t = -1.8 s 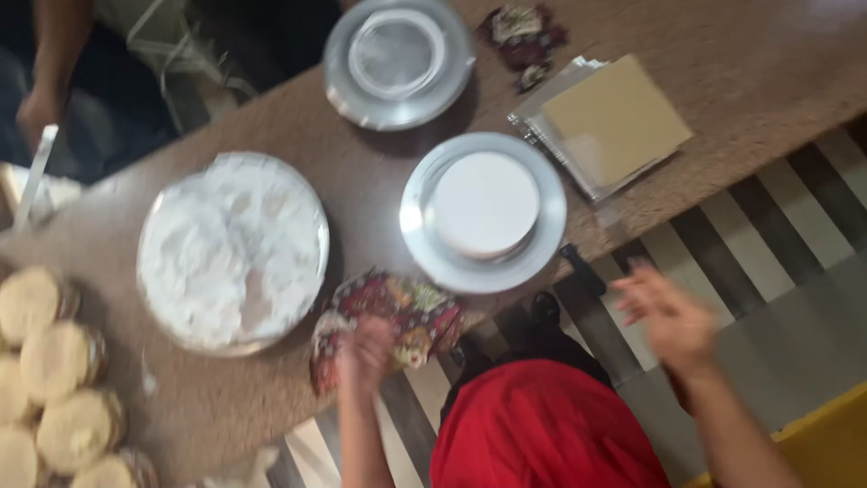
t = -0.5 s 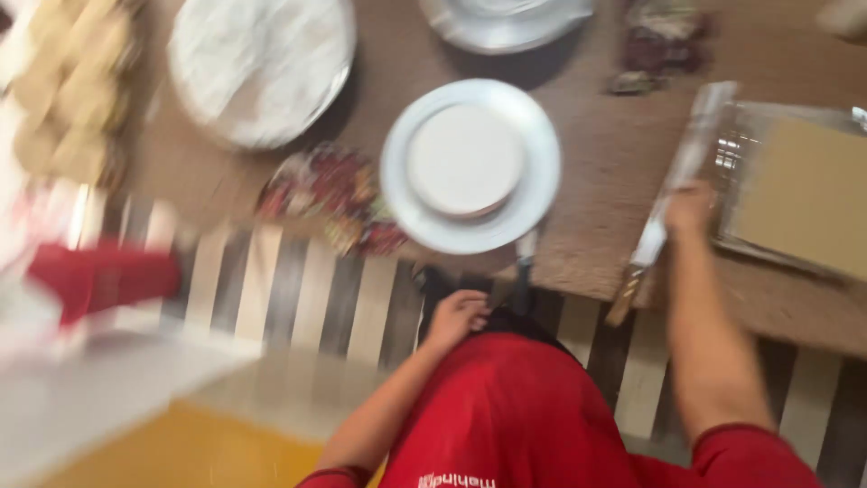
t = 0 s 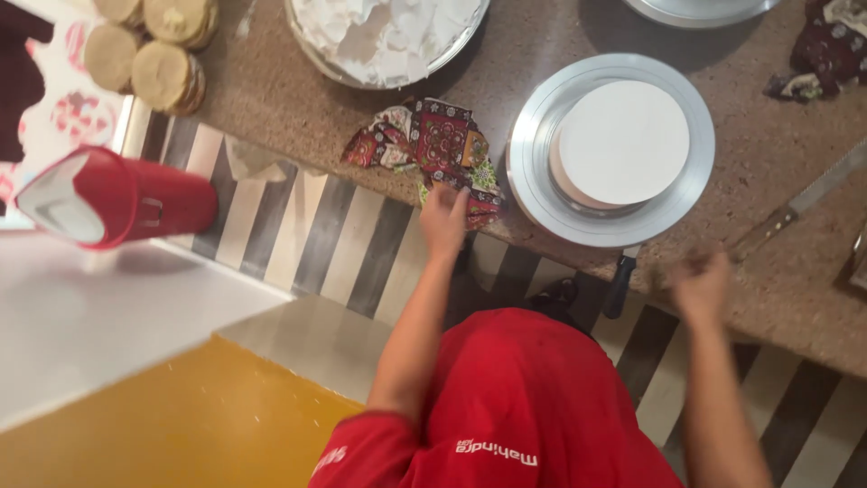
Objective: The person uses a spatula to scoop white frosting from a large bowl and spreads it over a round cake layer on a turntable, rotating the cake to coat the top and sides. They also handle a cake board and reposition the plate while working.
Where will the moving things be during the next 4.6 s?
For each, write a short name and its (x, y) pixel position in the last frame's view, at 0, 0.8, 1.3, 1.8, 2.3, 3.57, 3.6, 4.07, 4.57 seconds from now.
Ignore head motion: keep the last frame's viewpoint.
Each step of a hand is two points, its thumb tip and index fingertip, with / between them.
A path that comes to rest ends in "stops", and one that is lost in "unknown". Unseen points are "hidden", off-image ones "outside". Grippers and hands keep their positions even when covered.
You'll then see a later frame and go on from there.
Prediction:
black-handled icing spatula: (627, 264) (524, 280) (449, 271) (668, 469) (658, 314) (637, 265) (636, 265) (647, 275) (649, 465)
patterned maroon cloth: (427, 156) (392, 163) (415, 154) (428, 156) stops
white frosted round cake: (620, 142) (620, 142) (620, 142) (620, 124) (638, 132) (638, 132) (638, 132) (638, 132) (642, 158)
round metal cake turntable: (610, 150) (610, 150) (610, 150) (614, 137) (637, 150) (637, 150) (637, 150) (637, 150) (633, 165)
left hand: (464, 192)/(454, 193) (397, 144)/(415, 137) (427, 145)/(425, 142) (521, 82)/(531, 89) (538, 302)/(549, 301) (580, 306)/(620, 271) (580, 305)/(620, 271) (563, 291)/(596, 262) (542, 216)/(527, 156)
right hand: (674, 263)/(696, 251) (526, 325)/(531, 312) (477, 332)/(487, 319) (648, 469)/(663, 472) (636, 322)/(649, 309) (616, 276)/(628, 261) (616, 276)/(627, 261) (631, 287)/(648, 274) (693, 427)/(672, 416)

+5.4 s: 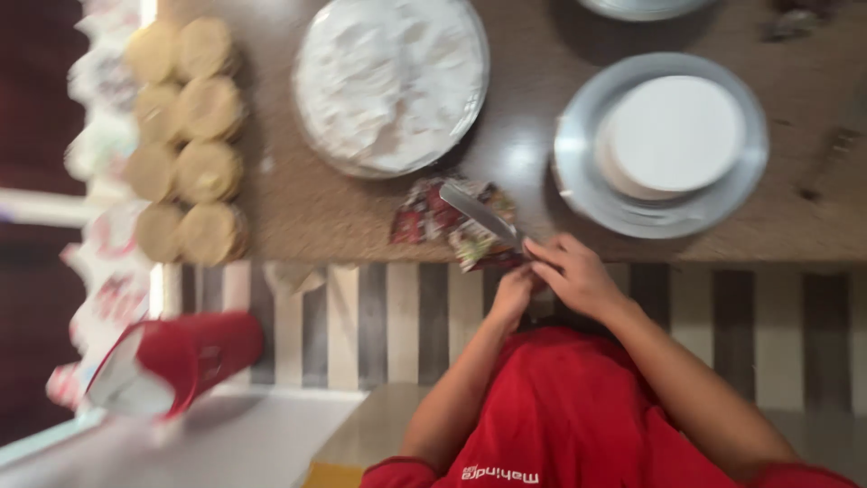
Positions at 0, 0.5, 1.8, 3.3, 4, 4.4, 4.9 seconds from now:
black-handled icing spatula: (512, 236) (841, 391) (717, 250) (690, 233) (668, 235) (627, 272) (483, 166)
left hand: (535, 274)/(541, 266) (591, 256)/(597, 256) (682, 301)/(710, 254) (658, 284)/(682, 237) (595, 242)/(600, 207) (573, 235)/(558, 197) (438, 194)/(428, 167)
right hand: (541, 269)/(533, 244) (831, 393)/(844, 372) (717, 265)/(715, 249) (688, 247)/(691, 231) (682, 258)/(674, 243) (642, 302)/(634, 274) (504, 210)/(504, 184)

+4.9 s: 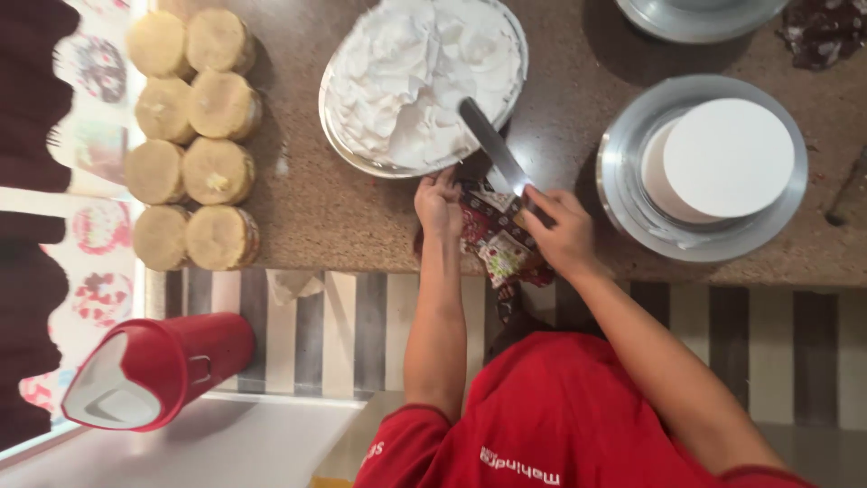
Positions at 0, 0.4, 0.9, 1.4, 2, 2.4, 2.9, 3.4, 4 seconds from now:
black-handled icing spatula: (508, 165) (531, 222) (856, 430) (833, 387) (804, 334) (797, 320) (795, 317) outside outside
white frosted round cake: (725, 159) (725, 159) (698, 150) (776, 157) (776, 157) (776, 157) (776, 157) (710, 150) (632, 169)
round metal cake turntable: (702, 168) (702, 168) (696, 164) (812, 184) (812, 184) (812, 184) (812, 184) (713, 164) (623, 176)
left hand: (450, 191)/(441, 161) (431, 202)/(426, 168) (544, 174)/(549, 169) (639, 353)/(638, 348) (747, 349)/(763, 288) (742, 336)/(752, 273) (737, 336)/(748, 272) (636, 239)/(609, 196) outside/(850, 200)
right hand: (527, 213)/(529, 186) (550, 260)/(547, 235) (839, 447)/(852, 441) unknown

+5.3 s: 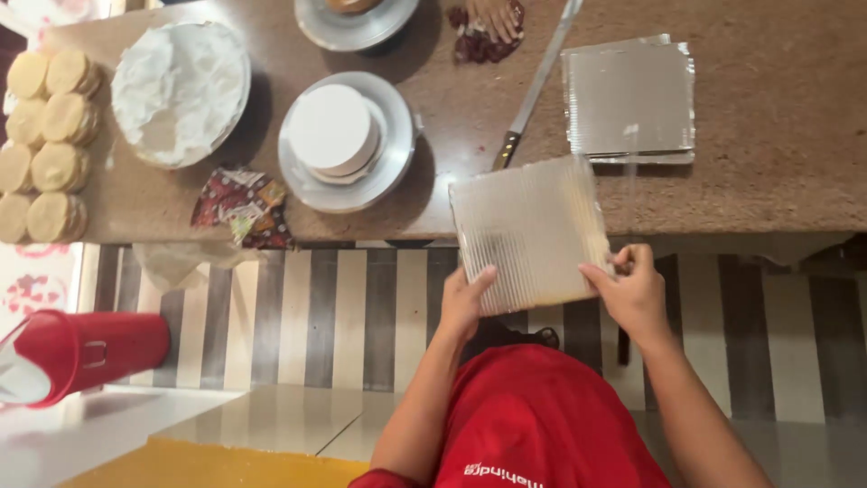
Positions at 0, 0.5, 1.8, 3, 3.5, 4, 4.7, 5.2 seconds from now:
black-handled icing spatula: (627, 264) (557, 276) (427, 216) (411, 237) (379, 208) (381, 211) (474, 268) (626, 353)
white frosted round cake: (332, 129) (332, 129) (332, 129) (332, 129) (332, 129) (333, 149) (405, 176) (593, 235)
square foil cake board: (530, 235) (236, 200) (247, 213) (181, 208) (118, 243) (109, 219) (375, 164) (599, 242)
left hand: (485, 266)/(495, 260) (259, 231)/(284, 222) (278, 253)/(303, 228) (211, 265)/(233, 252) (168, 302)/(182, 281) (188, 283)/(179, 265) (367, 228)/(383, 204) (522, 270)/(547, 249)
right hand: (588, 269)/(618, 263) (563, 307)/(575, 323) (428, 221)/(426, 201) (408, 228)/(410, 225) (372, 199)/(373, 197) (385, 210)/(384, 206) (476, 264)/(474, 255) (636, 365)/(628, 364)

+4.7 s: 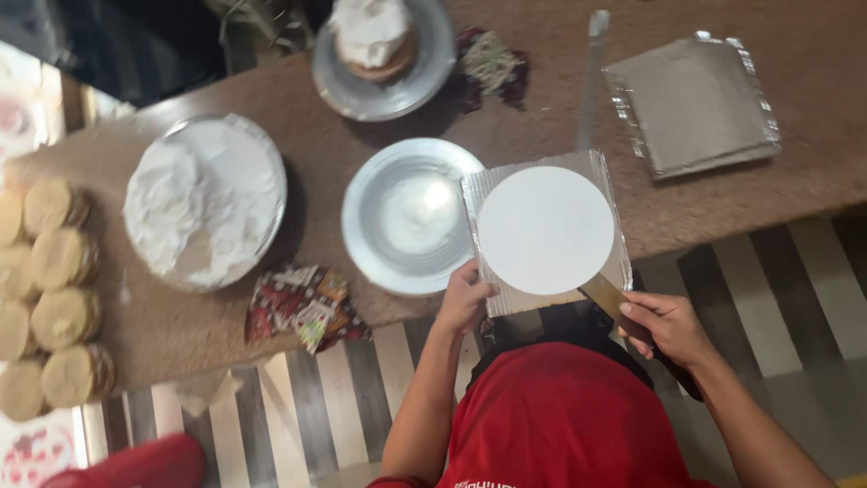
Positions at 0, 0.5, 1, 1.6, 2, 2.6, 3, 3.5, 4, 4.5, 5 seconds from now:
black-handled icing spatula: (623, 309) (814, 369) outside outside outside outside (848, 292) (510, 183) (453, 190) (424, 208) (287, 339)
white frosted round cake: (545, 230) (757, 260) outside outside outside outside hidden hidden hidden hidden hidden
round metal cake turntable: (415, 216) (415, 216) (415, 216) (415, 216) (415, 216) (415, 216) (415, 216) (391, 188) (389, 174) stops
square foil cake board: (546, 233) outside outside outside outside outside hidden hidden hidden hidden hidden
left hand: (494, 289)/(502, 259) (674, 301)/(693, 273) outside outside outside (717, 228)/(716, 235) (483, 284)/(496, 277) (314, 229)/(328, 221) (355, 295)/(369, 296) (426, 435)/(441, 446) (297, 475)/(306, 473)
right hand: (629, 305)/(615, 294) (836, 382)/(817, 379) outside outside outside outside (847, 322)/(837, 311) (532, 204)/(521, 169) (484, 209)/(467, 182) (447, 228)/(436, 200) (275, 336)/(280, 333)

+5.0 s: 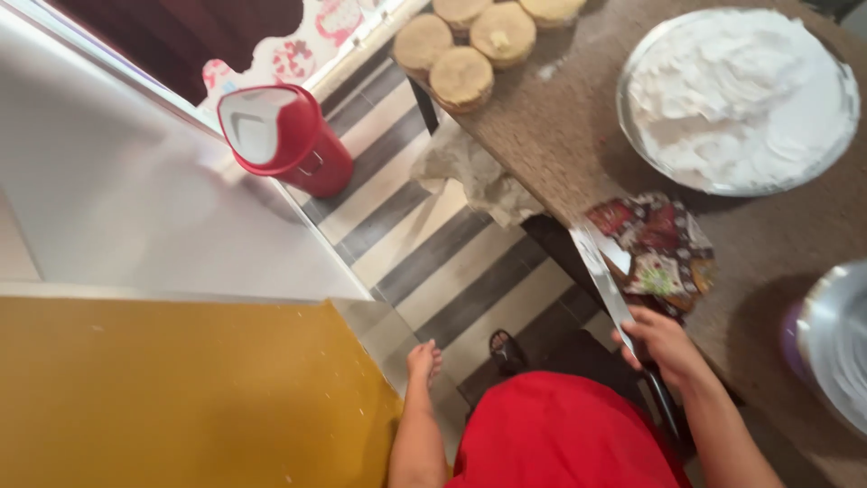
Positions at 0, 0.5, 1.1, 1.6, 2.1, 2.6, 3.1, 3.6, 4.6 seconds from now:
black-handled icing spatula: (623, 325) (496, 84) (502, 129) (538, 209) (586, 379) outside outside outside outside
round metal cake turntable: (837, 346) (837, 346) (837, 346) (837, 346) (837, 346) outside outside outside outside
round layered sponge cake: (462, 79) (462, 79) (481, 70) (540, 149) (649, 338) outside outside outside outside
left hand: (435, 334)/(437, 339) (422, 302)/(424, 308) (399, 223)/(402, 232) (417, 180)/(417, 187) (594, 253)/(587, 257) (849, 353)/(858, 317) outside outside (840, 480)/(830, 480)
right hand: (627, 316)/(615, 306) (510, 116)/(507, 92) (510, 115)/(507, 119) (543, 212)/(542, 209) (587, 387)/(594, 383) outside outside outside outside

